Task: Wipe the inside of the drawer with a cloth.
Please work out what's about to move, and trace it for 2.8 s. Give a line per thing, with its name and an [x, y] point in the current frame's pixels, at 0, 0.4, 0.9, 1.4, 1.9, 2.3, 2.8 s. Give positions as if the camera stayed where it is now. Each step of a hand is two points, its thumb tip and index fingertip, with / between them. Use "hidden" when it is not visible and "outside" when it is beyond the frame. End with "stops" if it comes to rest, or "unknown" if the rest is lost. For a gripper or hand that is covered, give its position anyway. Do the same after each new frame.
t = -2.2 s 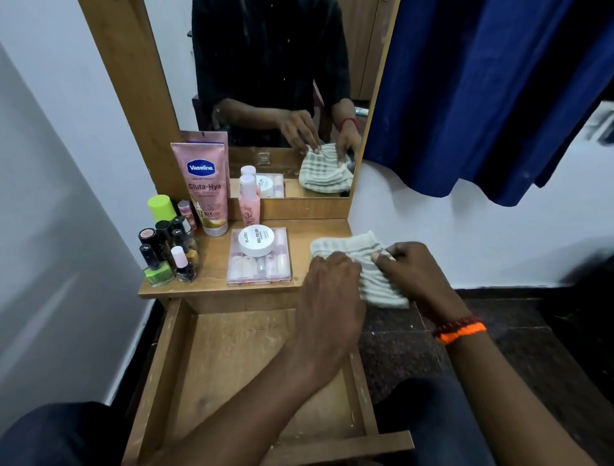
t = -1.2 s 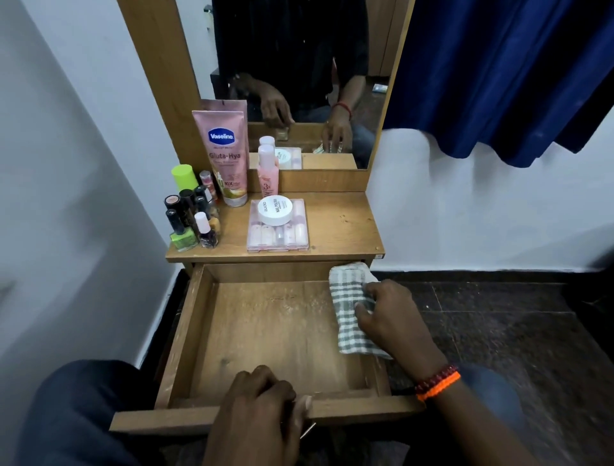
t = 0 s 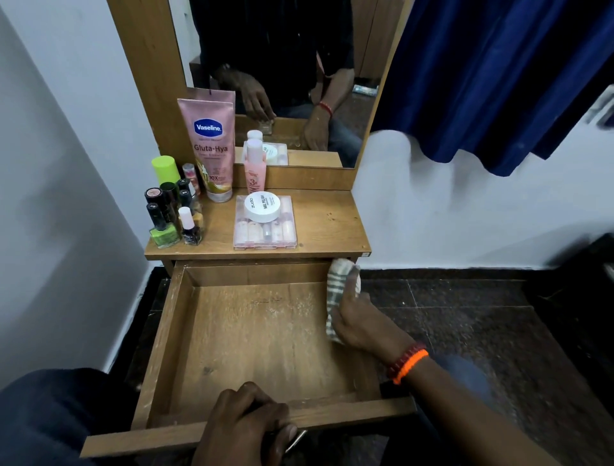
green and white checked cloth: [339, 293] [340, 287] [379, 298] [345, 274] [344, 288] [207, 278] [277, 276]
left hand: [297, 434]/[295, 431] [294, 434]/[293, 425] [297, 432]/[294, 430] [295, 432]/[293, 428] [297, 433]/[295, 425] [292, 425]/[290, 411] [296, 428]/[289, 427]
right hand: [328, 303]/[356, 264] [338, 305]/[354, 262] [396, 280]/[377, 287] [337, 290]/[340, 273] [305, 283]/[305, 267] [219, 288]/[215, 266] [280, 282]/[276, 268]

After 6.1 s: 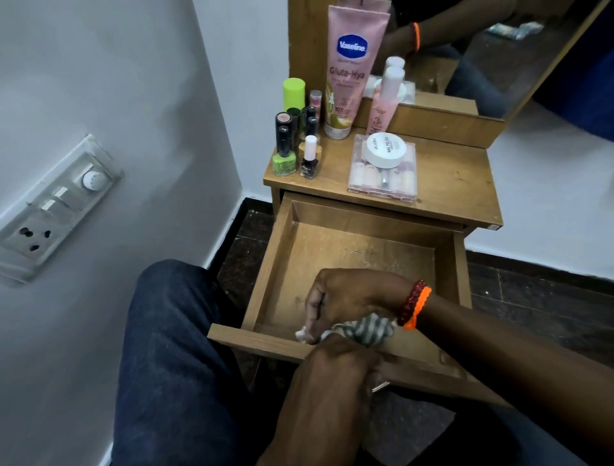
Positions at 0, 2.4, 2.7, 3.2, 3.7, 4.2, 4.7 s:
green and white checked cloth: [363, 330] [431, 284] [413, 277] [385, 285] [367, 293] [315, 256] [382, 280]
left hand: [401, 375]/[401, 368] [400, 340]/[377, 300] [417, 267]/[411, 250] [389, 275]/[358, 237] [271, 253]/[266, 242] [267, 268]/[264, 283] [254, 274]/[265, 277]
right hand: [308, 332]/[309, 330] [424, 249]/[424, 252] [439, 218]/[392, 226] [415, 252]/[404, 248] [356, 295]/[359, 258] [290, 263]/[294, 230] [364, 279]/[370, 242]

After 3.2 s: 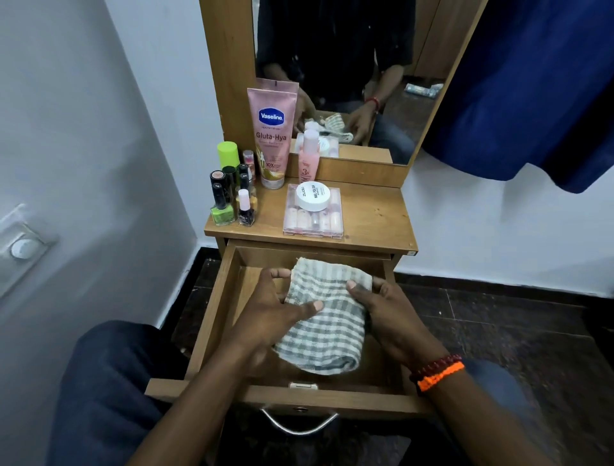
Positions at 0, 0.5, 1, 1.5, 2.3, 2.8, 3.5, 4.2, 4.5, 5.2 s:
green and white checked cloth: [324, 317] [315, 327] [264, 297] [328, 313] [257, 324] [261, 315] [269, 324] [285, 329] [284, 340] [317, 322]
left hand: [323, 307]/[296, 275] [213, 300]/[208, 290] [210, 316]/[208, 331] [197, 324]/[210, 325] [212, 325]/[212, 326] [206, 323]/[210, 327] [211, 319]/[210, 326] [201, 330]/[209, 325] [197, 328]/[210, 323] [197, 327]/[213, 316]
right hand: [348, 284]/[340, 281] [304, 331]/[305, 295] [239, 308]/[243, 275] [312, 314]/[315, 278] [239, 342]/[234, 299] [241, 324]/[238, 283] [244, 324]/[242, 323] [286, 358]/[259, 373] [279, 353]/[259, 364] [307, 351]/[315, 366]

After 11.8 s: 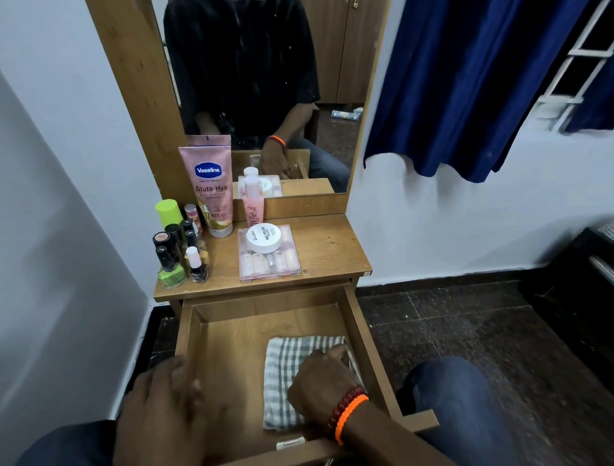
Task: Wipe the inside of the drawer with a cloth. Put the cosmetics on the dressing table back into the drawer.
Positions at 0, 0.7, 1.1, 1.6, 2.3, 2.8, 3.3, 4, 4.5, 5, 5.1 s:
green and white checked cloth: [297, 375] [297, 357] [302, 376] [265, 378] [291, 358] [347, 236] [345, 241] stops
clear plastic case with white round jar on top: [268, 250] [268, 250] [268, 250] [268, 250] [268, 250] [268, 250] [268, 250] [268, 250] [269, 255] [276, 308] [280, 323]
left hand: [202, 390]/[189, 363] [254, 391]/[273, 376] [277, 379]/[279, 361] [224, 391]/[222, 374] [264, 338]/[261, 333] [345, 201]/[337, 187] [324, 207]/[324, 202] [251, 259]/[252, 287] [261, 274]/[264, 294] [267, 341]/[267, 352] [272, 362]/[271, 371]
right hand: [307, 376]/[318, 375] [289, 347]/[308, 340] [307, 384]/[321, 378] [261, 410]/[269, 381] [315, 353]/[319, 343] [359, 252]/[379, 229] [355, 251]/[363, 239] [299, 241]/[298, 234] [284, 255]/[295, 251] [301, 311]/[297, 300] [306, 327]/[301, 312]

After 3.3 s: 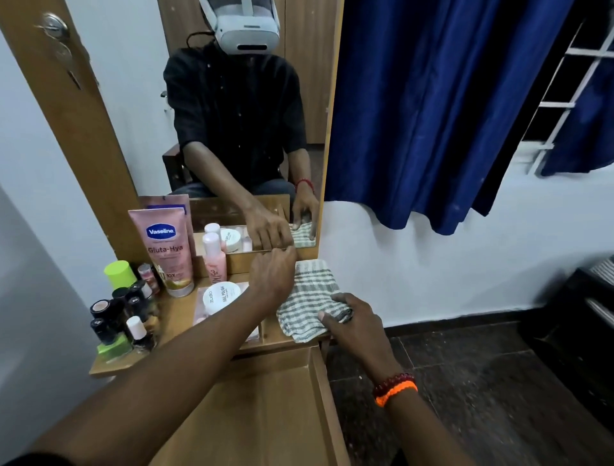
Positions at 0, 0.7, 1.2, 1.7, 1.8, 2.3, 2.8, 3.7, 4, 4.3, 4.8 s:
clear plastic case with white round jar on top: [223, 304] [223, 304] [224, 321] [217, 394] [219, 414] [245, 422] [274, 409] [210, 436] stops
green nail polish bottle with black cap: [110, 343] [110, 343] [110, 343] [110, 343] [110, 343] [110, 343] [110, 343] [110, 343] [115, 344] [124, 387] [157, 395]
dark nail polish bottle with white cap: [140, 334] [140, 334] [140, 334] [140, 334] [140, 334] [140, 334] [140, 334] [140, 334] [140, 338] [156, 373] [175, 390]
left hand: [291, 261]/[291, 257] [199, 330]/[198, 363] [210, 346]/[214, 367] [204, 436]/[207, 447] [208, 464]/outside [239, 452]/[227, 462] [266, 446]/[253, 433] [88, 329]/[76, 312] [97, 330]/[90, 320] [107, 376]/[104, 360] [143, 384]/[150, 378]
right hand: [319, 313]/[330, 297] [258, 304]/[260, 293] [241, 320]/[257, 313] [249, 392]/[247, 378] [254, 412]/[250, 394] [275, 419]/[275, 411] [282, 422]/[285, 411] [126, 325]/[136, 305] [121, 332]/[128, 316] [141, 364]/[144, 356] [182, 385]/[183, 408]

